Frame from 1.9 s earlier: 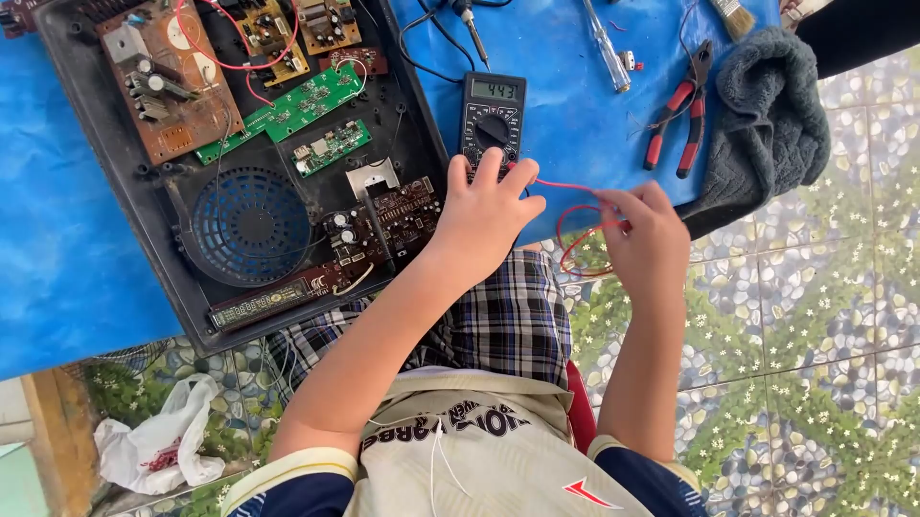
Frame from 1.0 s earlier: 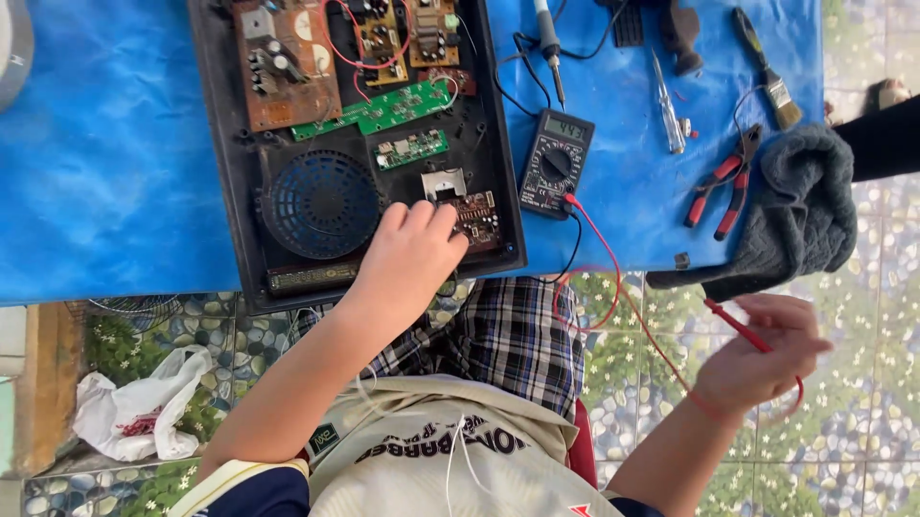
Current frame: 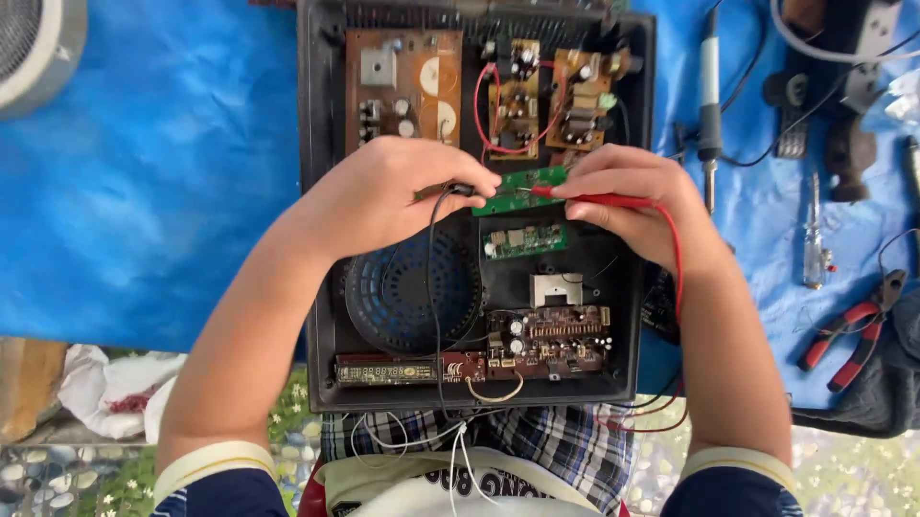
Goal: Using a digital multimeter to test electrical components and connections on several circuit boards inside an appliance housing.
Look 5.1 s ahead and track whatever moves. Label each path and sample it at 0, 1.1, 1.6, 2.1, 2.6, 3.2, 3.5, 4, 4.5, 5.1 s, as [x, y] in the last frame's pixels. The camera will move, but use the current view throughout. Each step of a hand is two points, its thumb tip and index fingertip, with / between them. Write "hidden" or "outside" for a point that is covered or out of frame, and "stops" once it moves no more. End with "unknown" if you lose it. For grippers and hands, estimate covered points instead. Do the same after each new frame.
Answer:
red multimeter probe: [589, 197] [600, 189] [611, 176] [616, 179] [602, 187] stops
black multimeter probe: [466, 190] [478, 170] [482, 158] [478, 161] [492, 166] [485, 173] [486, 177] [496, 186] stops
left hand: [481, 194]/[497, 195] [488, 203]/[500, 199] [507, 187]/[515, 181] [501, 186]/[511, 185] [491, 180]/[499, 178] [489, 183]/[496, 181] [485, 193]/[506, 179] [492, 205]/[500, 187] [494, 196]/[510, 182] [488, 200]/[512, 181]
right hand: [558, 211]/[554, 194] [568, 191]/[569, 187] [576, 173]/[581, 172] [595, 170]/[588, 182] [583, 180]/[574, 185] [578, 183]/[574, 188] [575, 180]/[576, 182] [579, 175]/[578, 180] [576, 182]/[575, 184] [576, 183]/[576, 183]

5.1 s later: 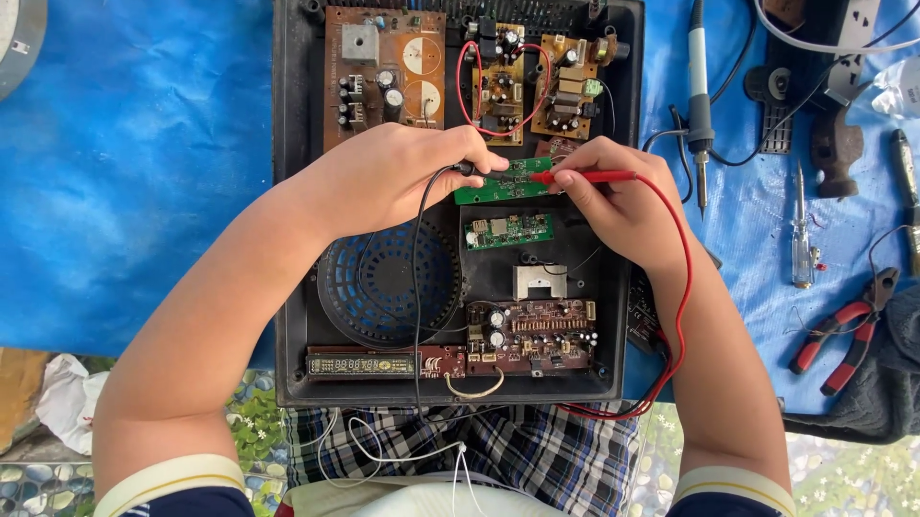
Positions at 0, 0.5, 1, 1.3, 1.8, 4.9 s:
red multimeter probe: [582, 177] [582, 175] [584, 175] [583, 174] [585, 175] [537, 213]
black multimeter probe: [470, 169] [475, 172] [471, 174] [471, 173] [471, 174] [511, 235]
left hand: [467, 189]/[492, 168] [463, 188]/[495, 174] [464, 186]/[497, 177] [459, 186]/[498, 177] [457, 187]/[498, 178] [275, 438]/[292, 449]
right hand: [559, 175]/[559, 177] [559, 174]/[560, 178] [559, 173]/[560, 175] [560, 171]/[562, 174] [562, 171]/[563, 175] outside/[598, 513]

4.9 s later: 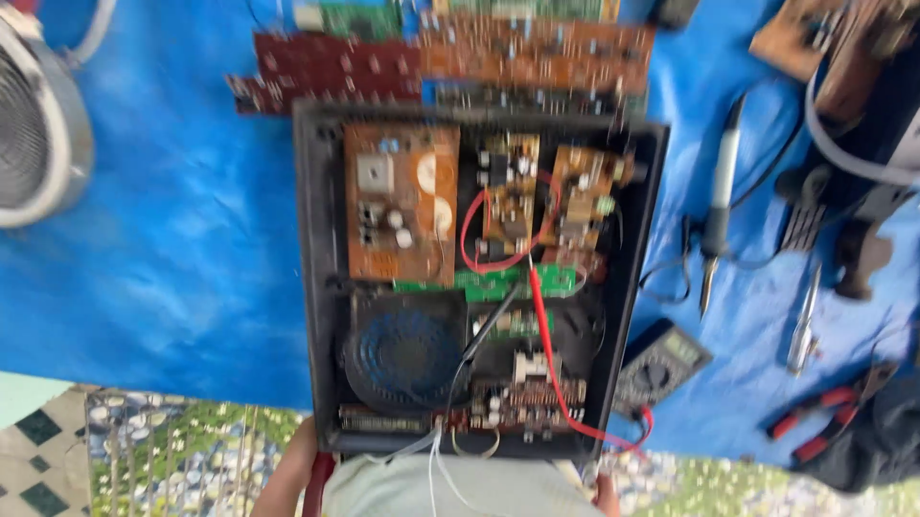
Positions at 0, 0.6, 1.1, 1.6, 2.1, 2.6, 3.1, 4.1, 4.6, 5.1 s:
red multimeter probe: [539, 304] [539, 304] [609, 304] [694, 303] [603, 308] [582, 295] [583, 301] [583, 302] [585, 297] [575, 301]
black multimeter probe: [492, 319] [492, 319] [494, 317] [497, 316] [500, 295] [490, 295] [496, 297] [465, 309] [479, 308] [471, 314]
left hand: [323, 412]/[337, 421] [339, 512]/outside [526, 324]/[525, 339] [508, 327]/[518, 336] [511, 306]/[509, 314] [503, 303]/[497, 315] [505, 305]/[498, 314] [477, 313]/[486, 321] [478, 312]/[485, 308] [474, 329]/[479, 325]
right hand: [572, 494]/[586, 471] [681, 469]/[669, 471] [556, 303]/[552, 310] [665, 280]/[665, 274] [575, 295]/[576, 301] [560, 296]/[557, 294] [560, 299]/[566, 303] [558, 300]/[566, 304] [562, 296]/[568, 291] [552, 304]/[556, 298]

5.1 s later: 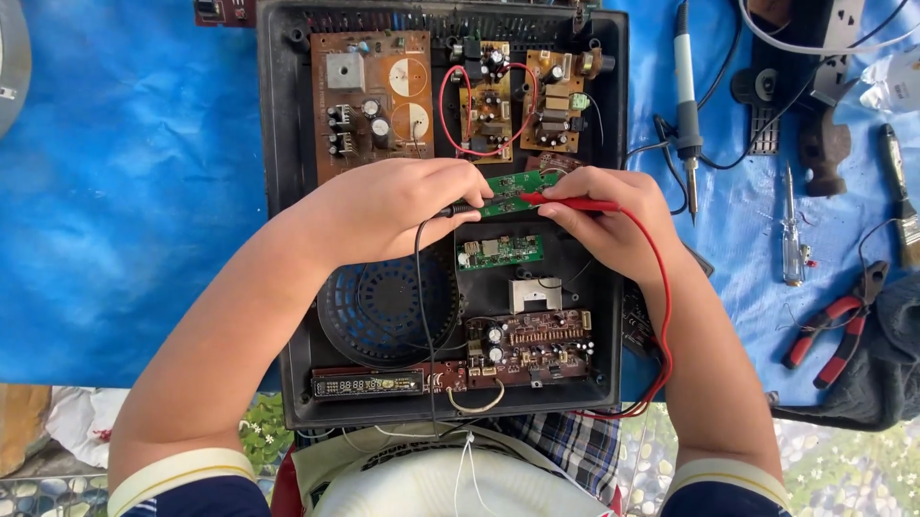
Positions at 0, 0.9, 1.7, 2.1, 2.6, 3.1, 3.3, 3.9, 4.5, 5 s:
left hand: [465, 216]/[470, 212] [470, 203]/[467, 196] [478, 201]/[471, 202] [478, 202]/[473, 201] [477, 205]/[478, 201] [473, 207]/[482, 207] [470, 208]/[484, 209] [470, 205]/[484, 207] [477, 213]/[483, 213] [482, 217]/[482, 220]

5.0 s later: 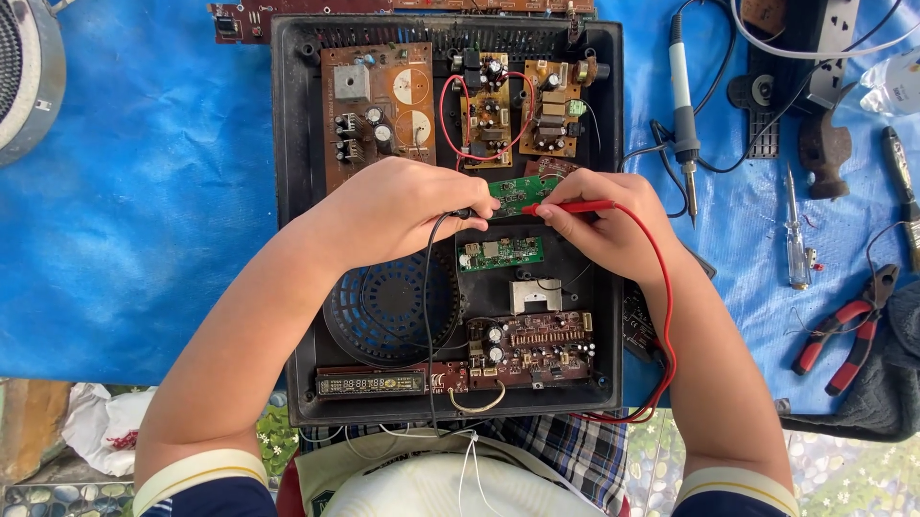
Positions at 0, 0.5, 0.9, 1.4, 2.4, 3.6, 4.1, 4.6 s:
black multimeter probe: [469, 213] [464, 213] [461, 215] [462, 193] [465, 200] [471, 210] [475, 207] [476, 204]
left hand: [478, 218]/[478, 221] [477, 218]/[480, 220] [474, 218]/[481, 223] [468, 203]/[469, 202] [478, 205]/[476, 204] [475, 211]/[480, 211] [477, 213]/[488, 206] [488, 209]/[484, 198]
right hand: [542, 206]/[546, 206] [542, 207]/[546, 207] [546, 204]/[549, 205] [535, 217]/[532, 211] [538, 209]/[538, 207] [543, 202]/[547, 201] [545, 204]/[548, 205] [560, 185]/[572, 195]

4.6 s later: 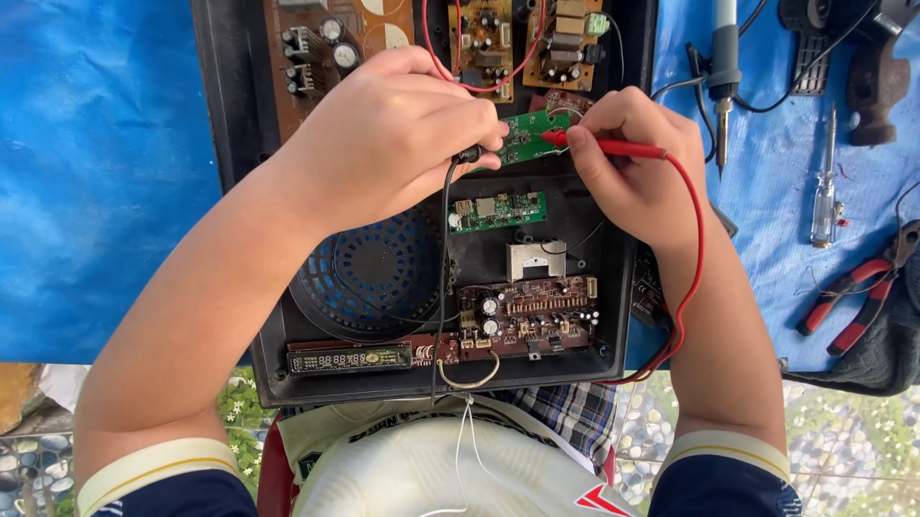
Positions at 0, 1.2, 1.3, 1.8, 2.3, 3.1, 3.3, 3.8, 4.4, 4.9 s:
red multimeter probe: [604, 145] [602, 149] [598, 150] [601, 148] [602, 149] [600, 150] [600, 150] [602, 148] [601, 149] [598, 208]
black multimeter probe: [471, 154] [468, 160] [468, 161] [468, 158] [466, 159] [467, 160] [467, 160] [467, 159] [457, 157] [455, 234]
left hand: [486, 159]/[482, 146] [477, 154]/[492, 145] [479, 155]/[493, 144] [480, 156]/[485, 142] [477, 159]/[486, 146] [479, 159]/[487, 150] [478, 160]/[487, 150] [479, 160]/[490, 148] [489, 168]/[486, 144] [460, 224]/[468, 232]
right hand: [574, 129]/[588, 141] [571, 133]/[584, 146] [569, 134]/[582, 145] [572, 131]/[583, 145] [570, 133]/[583, 146] [569, 134]/[582, 147] [569, 135]/[582, 147] [571, 132]/[586, 146] [575, 130]/[584, 145] [553, 191]/[574, 205]

